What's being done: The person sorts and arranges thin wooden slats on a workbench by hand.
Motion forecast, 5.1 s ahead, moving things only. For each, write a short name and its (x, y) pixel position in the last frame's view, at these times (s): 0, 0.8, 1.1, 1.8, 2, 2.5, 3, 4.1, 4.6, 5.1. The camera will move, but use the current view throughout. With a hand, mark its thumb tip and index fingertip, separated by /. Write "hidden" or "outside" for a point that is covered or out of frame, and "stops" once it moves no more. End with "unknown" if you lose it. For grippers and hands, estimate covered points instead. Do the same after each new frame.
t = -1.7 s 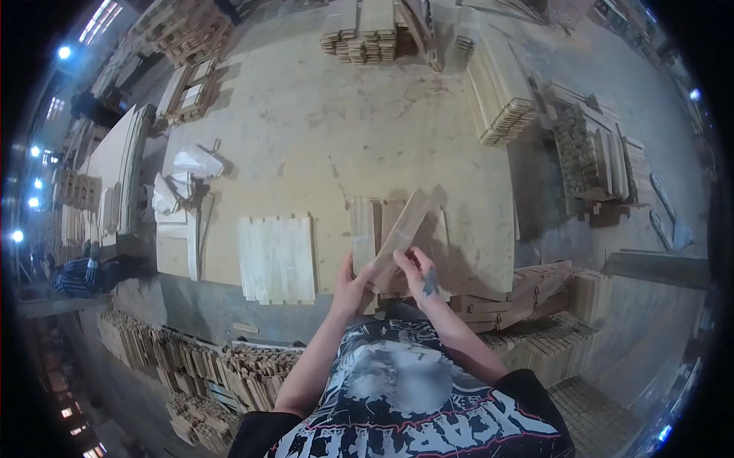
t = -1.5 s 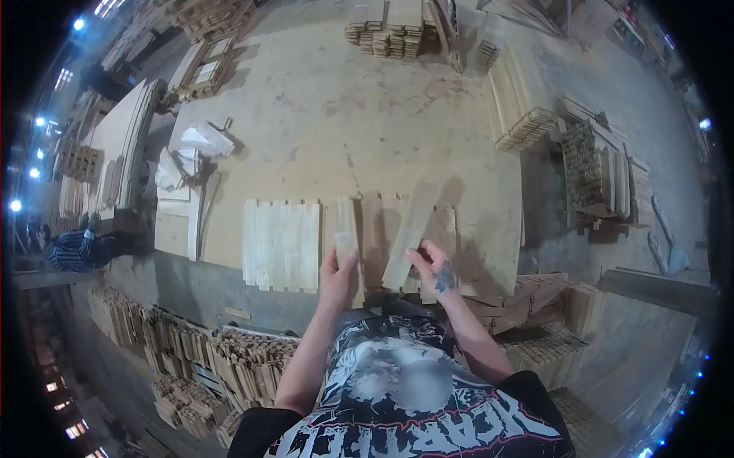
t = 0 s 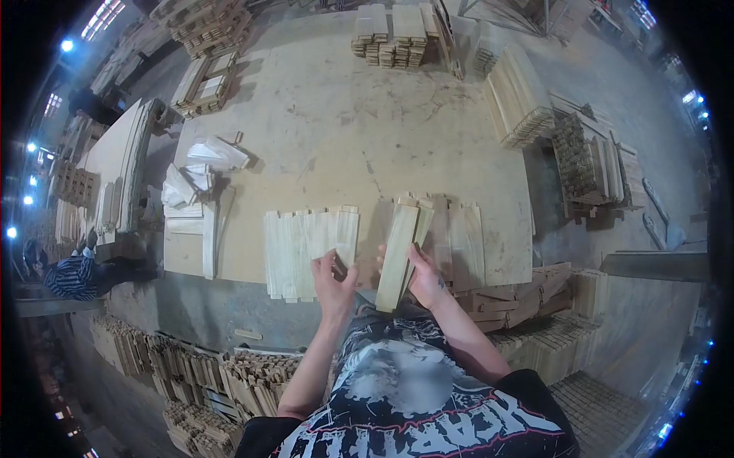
light wooden slat: (397, 254) (427, 262) (497, 250) (492, 240) (511, 238) (530, 260) (510, 242) (491, 246) (488, 239) (491, 258)
tan wooden slat: (420, 229) (389, 262) (404, 257) (405, 255) (434, 253) (438, 218) (353, 238) (188, 171) (200, 170) (200, 170)
left hand: (354, 266)/(334, 253) (397, 270)/(386, 257) (409, 262)/(402, 247) (410, 260)/(401, 248) (440, 255)/(428, 243) (462, 232)/(438, 224) (374, 249)/(362, 237) (190, 180)/(176, 174) (360, 290)/(354, 273) (376, 297)/(363, 283)
right hand: (413, 245)/(392, 241) (423, 255)/(417, 253) (492, 246)/(501, 233) (491, 247)/(507, 231) (510, 239)/(525, 227) (538, 259)/(531, 253) (515, 237)/(511, 229) (505, 282)/(494, 278) (503, 267)/(512, 259) (497, 276)/(500, 266)

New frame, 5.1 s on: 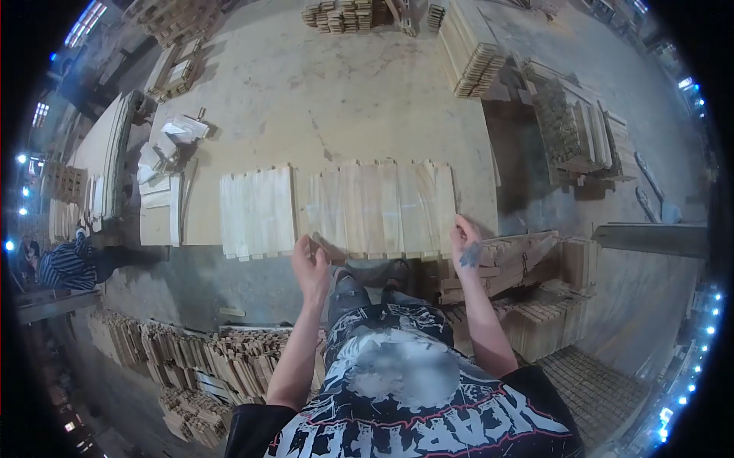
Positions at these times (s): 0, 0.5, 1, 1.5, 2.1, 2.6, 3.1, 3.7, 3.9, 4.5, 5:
light wooden slat: (446, 208) (447, 221) (448, 212) (448, 216) (429, 220) stops
tan wooden slat: hidden hidden hidden hidden (279, 297) (263, 317) (213, 293) (213, 286) (212, 293) (211, 286) (220, 303)
left hand: (319, 250)/(307, 236) (319, 260)/(321, 260) (318, 259)/(320, 260) (314, 260)/(304, 255) (255, 306)/(256, 307) (251, 328)/(259, 329) (214, 300)/(217, 300) (211, 292)/(215, 298) (209, 295)/(212, 301) (209, 290)/(213, 294) (229, 314)/(234, 317)
right hand: (453, 228)/(457, 217) (457, 255)/(458, 244) (458, 255)/(475, 237) (466, 253)/(467, 243) (437, 250)/(434, 241) (428, 182)/(426, 173) (243, 199)/(248, 188) (204, 217)/(208, 205) (206, 219)/(212, 209) (207, 232)/(214, 218) (199, 239)/(202, 227)

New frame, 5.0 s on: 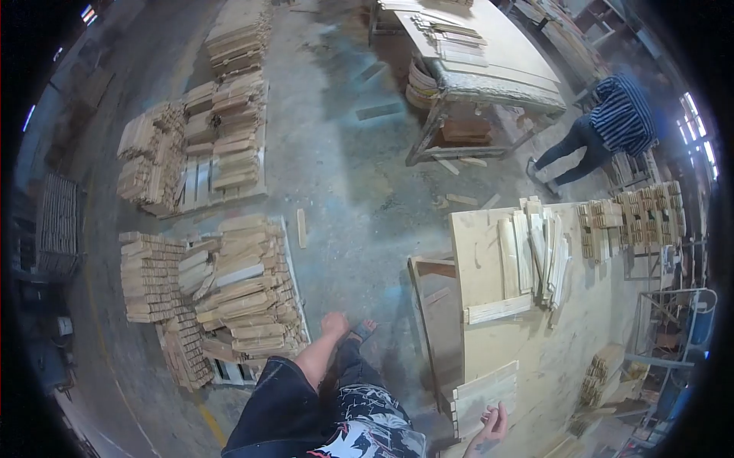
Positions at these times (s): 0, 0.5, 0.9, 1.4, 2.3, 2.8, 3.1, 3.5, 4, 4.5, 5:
tan wooden slat: (356, 303) (337, 315) (352, 318) hidden hidden hidden hidden hidden hidden hidden hidden
left hand: (345, 320)/(340, 320) (339, 316)/(333, 318) (350, 322)/(344, 321) (342, 260)/(339, 262) (357, 354)/(347, 349) (396, 246)/(390, 249) (390, 338)/(384, 338) (401, 410)/(394, 403) (452, 454)/(452, 450) (466, 455)/(475, 448) (478, 450)/(486, 443)
right hand: (495, 412)/(500, 404) (485, 423)/(491, 414) (481, 432)/(487, 423) (477, 432)/(483, 424) (474, 444)/(479, 438) outside/(473, 457) outside outside outside outside outside

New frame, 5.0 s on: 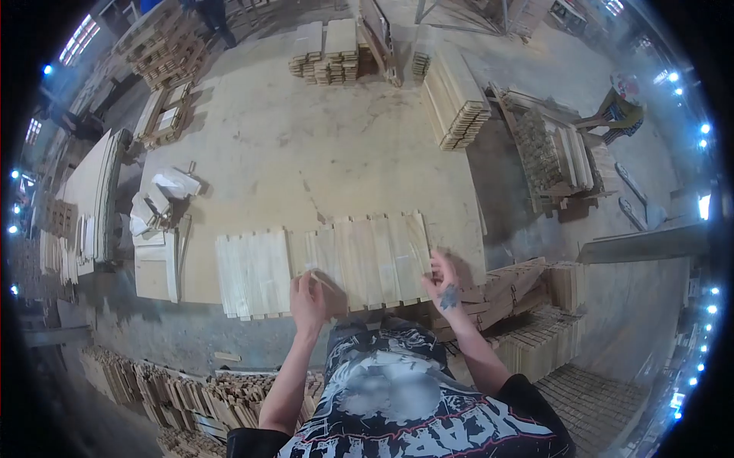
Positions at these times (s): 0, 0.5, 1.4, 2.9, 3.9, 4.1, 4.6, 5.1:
small bunch of wooden slats: hidden hidden (459, 90) (425, 238) (478, 245) (476, 250) stops
pale wooden slat: hidden hidden hidden hidden (369, 256) (362, 250) (301, 260) (298, 258)
left hand: (318, 286)/(310, 274) (324, 301)/(314, 287) (330, 317)/(324, 306) (415, 291)/(401, 261) (372, 297)/(348, 273) (367, 295)/(347, 275) (302, 290)/(292, 282) (316, 283)/(296, 272)
right hand: (423, 279)/(435, 253) (417, 248)/(431, 225) (455, 106)/(467, 78) (420, 267)/(415, 260) (467, 244)/(474, 242) stops

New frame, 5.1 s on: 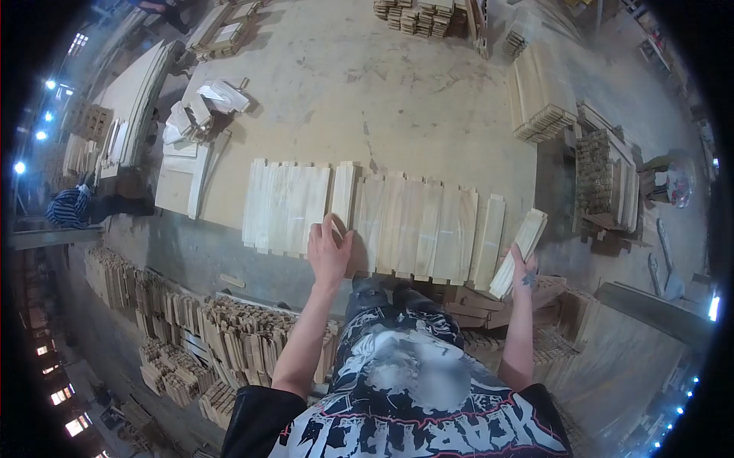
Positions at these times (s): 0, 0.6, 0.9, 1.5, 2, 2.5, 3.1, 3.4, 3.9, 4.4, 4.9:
small bunch of wooden slats: (518, 252) (518, 253) (518, 252) (518, 253) (518, 252) (519, 252) (519, 253) (520, 251) (518, 252) (478, 242) (512, 242)
pale wooden slat: (342, 203) (304, 210) stops
pinkish wooden slat: (393, 223) (393, 223) (390, 223) (336, 209) (334, 202) (317, 210) stops
yellowish wooden slat: hidden (444, 229) (444, 229) (444, 229) (444, 229) (444, 229) (412, 204) (352, 214) (364, 219) stops
greenish wooden slat: hidden hidden hidden hidden hidden hidden hidden hidden hidden (388, 211) (336, 214)
left hand: (350, 234)/(332, 217) (390, 287)/(392, 282) (383, 279)/(391, 278) (331, 261)/(333, 280) (338, 211)/(329, 221) (373, 231)/(361, 226) (408, 234)/(397, 209) (353, 235)/(342, 216) (401, 248)/(393, 226) (393, 249)/(370, 222) (348, 237)/(328, 218)
right hand: (514, 244)/(515, 244) (514, 244)/(516, 244) (513, 244)/(516, 243) (514, 244)/(515, 245) (513, 244)/(517, 243) (515, 243)/(517, 243) (515, 244)/(515, 245) (515, 243)/(516, 244) (528, 244)/(511, 240) (475, 243)/(471, 238) (513, 244)/(530, 232)

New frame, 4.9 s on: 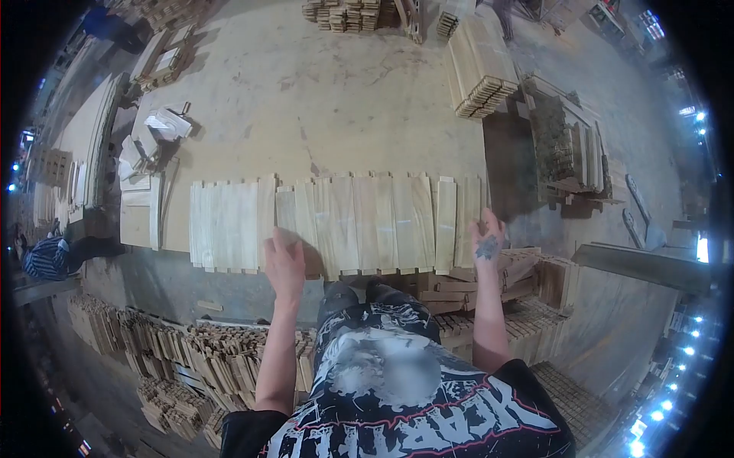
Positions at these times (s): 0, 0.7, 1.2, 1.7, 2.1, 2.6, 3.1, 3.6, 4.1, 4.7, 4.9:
pale wooden slat: (445, 224) (445, 224) (445, 224) (442, 219) (442, 217) (333, 214) (188, 227) (177, 222) (170, 224) stops
greenish wooden slat: (286, 223) (287, 224) (288, 232) (288, 232) (288, 232) (288, 232) (288, 232) (288, 232) (288, 232) (264, 210) (230, 192)
left hand: (299, 243)/(277, 228) (299, 253)/(283, 235) (310, 289)/(295, 280) (288, 288)/(287, 297) (309, 271)/(310, 276) (336, 243)/(320, 229) (183, 241)/(179, 231) (180, 237)/(176, 227) (184, 239)/(180, 229) (256, 249)/(259, 238) (225, 233)/(227, 221)
right hand: (471, 223)/(486, 208) (454, 246)/(469, 222) (436, 273)/(462, 230) (449, 266)/(446, 270) (448, 264)/(444, 269) (392, 295)/(390, 288) (370, 285)/(367, 284) (336, 294)/(337, 288) (298, 285)/(298, 286) (295, 287)/(294, 286) (310, 283)/(309, 280)

